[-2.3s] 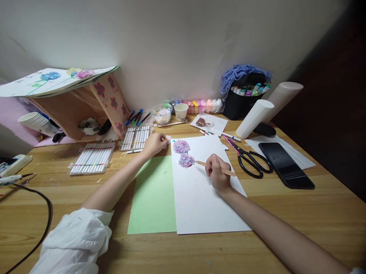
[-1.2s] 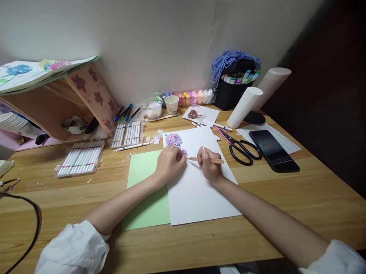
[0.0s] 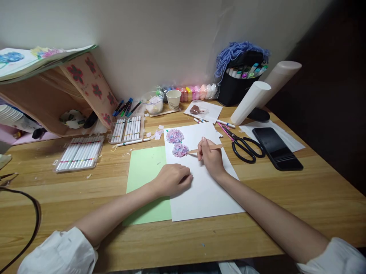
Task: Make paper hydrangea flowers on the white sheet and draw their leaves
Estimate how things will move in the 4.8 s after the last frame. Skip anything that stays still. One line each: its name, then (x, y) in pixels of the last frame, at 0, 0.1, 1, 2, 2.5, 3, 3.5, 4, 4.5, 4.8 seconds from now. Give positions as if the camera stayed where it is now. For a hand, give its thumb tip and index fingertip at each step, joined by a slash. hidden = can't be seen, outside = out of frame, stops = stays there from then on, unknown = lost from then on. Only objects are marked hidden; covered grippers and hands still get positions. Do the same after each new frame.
small lilac paper square: hidden hidden hidden (156, 128) (172, 140) (186, 154) (183, 154) hidden hidden hidden
left hand: (190, 176)/(184, 182) (190, 176)/(184, 181) (156, 130)/(155, 131) (154, 129)/(155, 130) (174, 138)/(171, 142) (184, 153)/(182, 156) (183, 154)/(180, 159) (181, 165)/(175, 173) (158, 129)/(157, 130) (160, 133)/(157, 135)
right hand: (203, 137)/(200, 151) (204, 137)/(201, 152) (209, 141)/(204, 156) (209, 141)/(204, 156) (210, 141)/(205, 156) (202, 145)/(200, 160) (198, 144)/(198, 159) (203, 138)/(200, 153) (208, 140)/(205, 156) (207, 140)/(204, 155)

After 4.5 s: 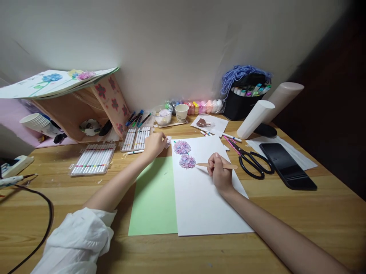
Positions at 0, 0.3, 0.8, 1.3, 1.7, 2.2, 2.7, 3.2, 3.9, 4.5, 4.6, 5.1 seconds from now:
wooden craft stick: (216, 165) (216, 165) (215, 166) (215, 166) (216, 166) (215, 166) (215, 166) (213, 163) (209, 171) stops
small lilac paper square: hidden hidden hidden hidden hidden hidden (167, 146) (177, 158) (191, 167) hidden hidden hidden
left hand: (167, 139)/(165, 140) (168, 143)/(165, 145) (168, 145)/(166, 146) (166, 144)/(166, 148) (165, 144)/(165, 145) (165, 146)/(164, 146) (164, 144)/(164, 145) (177, 159)/(177, 160) (188, 168)/(187, 169) (190, 179)/(189, 179) (192, 183)/(190, 183) (192, 184)/(190, 183)
right hand: (215, 153)/(212, 168) (215, 153)/(211, 168) (215, 154)/(211, 168) (215, 153)/(211, 168) (215, 154)/(211, 168) (214, 154)/(210, 168) (215, 154)/(211, 169) (208, 155)/(202, 164) (205, 159)/(204, 176) stops

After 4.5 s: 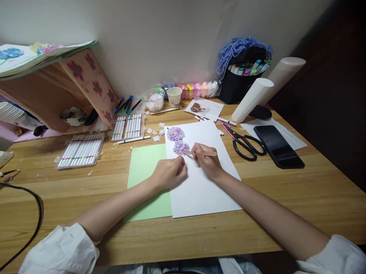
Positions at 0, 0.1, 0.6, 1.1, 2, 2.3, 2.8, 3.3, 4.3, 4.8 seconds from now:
wooden craft stick: (200, 153) (201, 153) (202, 154) (207, 155) (209, 152) (203, 148) (200, 152) (197, 156) (198, 155) (213, 150)
small lilac paper square: hidden hidden hidden hidden (153, 134) (170, 154) (173, 159) (179, 154) (184, 155) (186, 152)
left hand: (184, 165)/(183, 165) (185, 169)/(184, 169) (185, 169)/(184, 169) (174, 154)/(172, 158) (153, 137)/(151, 140) (171, 139)/(167, 144) (172, 161)/(174, 157) (180, 151)/(176, 154) (186, 154)/(181, 159) (187, 155)/(185, 155)
right hand: (196, 143)/(197, 159) (196, 143)/(197, 159) (197, 143)/(198, 160) (203, 144)/(200, 158) (209, 141)/(202, 151) (197, 144)/(191, 145) (193, 148)/(187, 152) (185, 155)/(185, 156) (184, 157)/(193, 156) (214, 139)/(201, 148)

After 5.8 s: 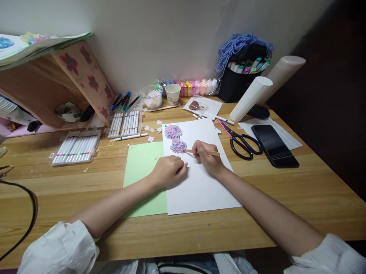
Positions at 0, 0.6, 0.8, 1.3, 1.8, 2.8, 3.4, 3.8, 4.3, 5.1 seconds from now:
wooden craft stick: (202, 152) (202, 152) (202, 151) (205, 154) (205, 154) (201, 158) (196, 158) (196, 159) (196, 160) (202, 159)
small lilac paper square: hidden hidden hidden (158, 130) (158, 130) (180, 156) (179, 154) (178, 155) hidden hidden
left hand: (185, 163)/(177, 172) (187, 168)/(180, 175) (186, 166)/(178, 175) (152, 132)/(151, 132) (158, 129)/(156, 132) (177, 157)/(175, 160) (176, 153)/(173, 156) (175, 157)/(169, 163) (175, 159)/(170, 165) (159, 131)/(158, 134)
right hand: (197, 142)/(196, 157) (197, 140)/(195, 156) (198, 141)/(195, 157) (201, 143)/(197, 158) (201, 143)/(197, 159) (195, 148)/(193, 163) (189, 151)/(190, 163) (189, 152)/(190, 163) (189, 152)/(191, 163) (197, 150)/(194, 163)

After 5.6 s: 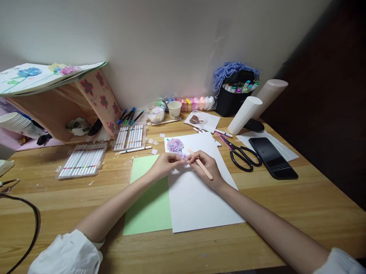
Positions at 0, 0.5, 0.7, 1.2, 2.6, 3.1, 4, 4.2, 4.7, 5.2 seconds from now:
wooden craft stick: (201, 164) (200, 168) (201, 167) (203, 170) (197, 173) (193, 180) (196, 176) (195, 177) (207, 163) (202, 167)
small lilac paper square: (185, 161) (185, 167) (184, 170) (183, 171) (179, 167) (180, 167) hidden hidden hidden hidden
left hand: (187, 162)/(183, 167) (182, 169)/(184, 171) (182, 172)/(183, 175) (179, 173)/(177, 176) (177, 167)/(174, 170) (177, 167)/(175, 170) (176, 167)/(175, 170) (176, 167)/(175, 170) (168, 158)/(171, 159) (168, 161)/(171, 161)
right hand: (188, 162)/(191, 162) (186, 168)/(193, 169) (187, 169)/(195, 169) (198, 161)/(196, 174) (190, 167)/(191, 176) (183, 174)/(188, 182) (188, 171)/(189, 179) (186, 171)/(189, 179) (205, 153)/(201, 166) (197, 160)/(196, 171)

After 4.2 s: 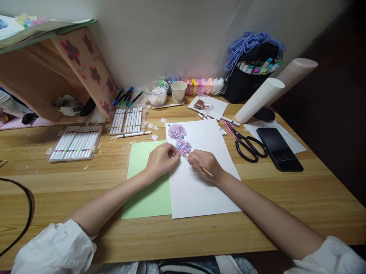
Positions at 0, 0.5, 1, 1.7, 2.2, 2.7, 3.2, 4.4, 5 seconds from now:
wooden craft stick: (198, 165) (213, 151) (207, 155) (200, 156) (199, 161) (201, 160) (200, 159) (221, 135) (246, 146)
white sheet with paper hydrangeas: (202, 164) (202, 164) (202, 164) (202, 164) (202, 164) (202, 164) (202, 164) (202, 164) (189, 121)
left hand: (178, 154)/(176, 157) (169, 144)/(172, 146) (169, 147)/(172, 148) (170, 149)/(174, 149) (170, 150)/(173, 149) (170, 150)/(172, 145) (170, 149)/(172, 145) (174, 144)/(172, 150) (145, 108)/(146, 113)
right hand: (189, 159)/(191, 168) (212, 141)/(205, 154) (202, 147)/(199, 160) (194, 150)/(195, 162) (191, 155)/(191, 164) (194, 153)/(194, 163) (192, 152)/(193, 163) (221, 124)/(216, 135) (227, 141)/(223, 138)

